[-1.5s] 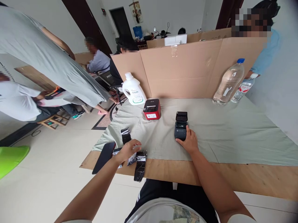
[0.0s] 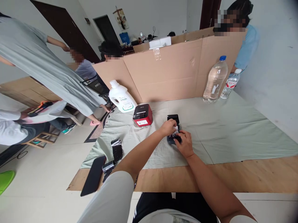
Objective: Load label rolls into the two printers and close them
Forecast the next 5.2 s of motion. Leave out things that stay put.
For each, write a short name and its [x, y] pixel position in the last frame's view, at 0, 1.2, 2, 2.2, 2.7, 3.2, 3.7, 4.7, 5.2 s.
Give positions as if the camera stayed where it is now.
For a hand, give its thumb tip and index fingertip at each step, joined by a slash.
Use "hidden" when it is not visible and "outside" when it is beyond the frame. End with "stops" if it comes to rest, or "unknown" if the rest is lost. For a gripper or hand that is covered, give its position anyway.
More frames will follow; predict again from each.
small black label printer: [173, 131] [174, 133] [173, 132] [173, 132] [172, 132] [199, 113] [211, 113] [212, 115] [212, 115]
red and black label printer: [142, 115] [142, 115] [142, 115] [142, 115] [142, 115] [142, 115] [142, 115] [147, 116] [173, 133]
left hand: [174, 129]/[176, 127] [171, 133]/[174, 128] [172, 139]/[173, 131] [172, 139]/[172, 130] [163, 135]/[163, 129] [167, 136]/[168, 133] [169, 138]/[171, 136] [138, 117]/[140, 114] [163, 138]/[163, 132]
right hand: [176, 138]/[176, 134] [177, 137]/[175, 135] [176, 138]/[176, 132] [175, 138]/[176, 131] [166, 140]/[174, 127] [197, 118]/[208, 109] [206, 116]/[221, 108] unknown

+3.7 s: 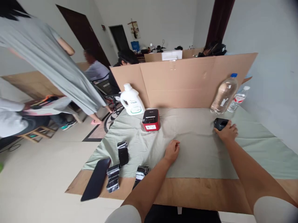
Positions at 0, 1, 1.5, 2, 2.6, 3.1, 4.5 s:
red and black label printer: [151, 120] [156, 121] [184, 141] stops
black label roll with curled tail: hidden hidden hidden hidden hidden [183, 141] [136, 152]
left hand: [178, 146]/[180, 144] [149, 122]/[150, 118] [173, 145]/[172, 139] [174, 146]/[172, 135] [174, 147]/[178, 136] [175, 145]/[174, 130] [137, 145]/[138, 141]

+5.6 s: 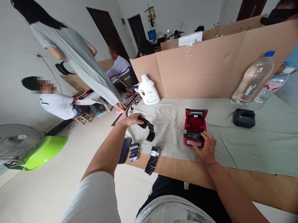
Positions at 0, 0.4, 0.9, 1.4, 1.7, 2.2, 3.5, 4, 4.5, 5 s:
red and black label printer: [195, 130] [195, 130] [195, 130] [195, 130] [195, 129] [195, 130] [194, 130] [169, 112] [161, 112] [162, 112]
black label roll with white streaks: [143, 122] [191, 142] [193, 132] [193, 132] [193, 132] [193, 134] hidden hidden hidden hidden
left hand: [144, 124]/[145, 120] [189, 136]/[193, 130] [195, 130]/[197, 127] [196, 128]/[199, 126] [189, 113]/[196, 113] [190, 122]/[193, 119] [188, 131]/[184, 124] [164, 112]/[162, 108] [157, 111]/[155, 109] [186, 135]/[186, 126]
right hand: [194, 142]/[201, 133] [196, 142]/[202, 134] [198, 141]/[196, 136] [198, 141]/[196, 136] [197, 141]/[195, 137] [196, 142]/[195, 138] [195, 144]/[206, 131] [169, 123]/[173, 112] unknown

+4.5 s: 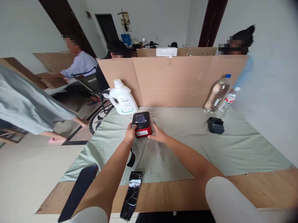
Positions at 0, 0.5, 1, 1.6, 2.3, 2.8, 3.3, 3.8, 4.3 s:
small black label printer: [216, 125] [215, 124] [200, 134] [181, 154] [181, 156] [181, 155] [181, 156] [183, 156] [183, 154]
black and white label roll: hidden hidden hidden hidden hidden hidden [180, 154] [182, 151] [184, 148]
left hand: [137, 125]/[134, 121] [172, 150]/[171, 140] [182, 166]/[181, 153] [171, 157]/[173, 150] [174, 154]/[174, 143] [173, 155]/[175, 142] [173, 155]/[174, 145] [175, 150]/[177, 144] [182, 151]/[181, 149]

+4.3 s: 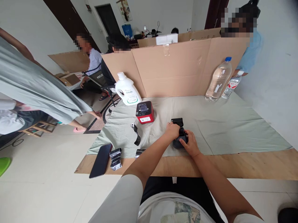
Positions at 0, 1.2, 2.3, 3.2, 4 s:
black label roll with long white-veined tail: [139, 153] [139, 153] [157, 158] [182, 136] [180, 136]
black and white label roll: [181, 131] [129, 136] [119, 152] stops
left hand: [179, 133]/[178, 132] [128, 142]/[128, 139] [153, 151]/[158, 145] [181, 132]/[182, 129] [176, 133]/[183, 129]
right hand: [181, 139]/[184, 130] [177, 142]/[182, 130] [177, 142]/[182, 130] [186, 140]/[181, 137] [185, 139]/[180, 137]

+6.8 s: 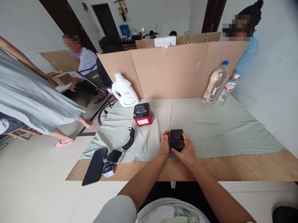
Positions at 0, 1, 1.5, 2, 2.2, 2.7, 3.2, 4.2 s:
small black label printer: [176, 139] [213, 113] stops
red and black label printer: [142, 115] [142, 115] [143, 115] [145, 116] [156, 115] [178, 134] stops
left hand: [165, 135]/[167, 130] [187, 152]/[189, 143] [138, 120]/[136, 118] [138, 114]/[137, 110] [147, 117]/[145, 112] [170, 137]/[167, 131] [169, 136]/[168, 125] [169, 138]/[170, 124]
right hand: [175, 147]/[184, 134] [208, 116]/[223, 112] [176, 118]/[182, 110] [149, 119]/[149, 113] [162, 123]/[162, 115] [186, 147]/[187, 135] [187, 135]/[181, 136] [182, 140]/[191, 130]

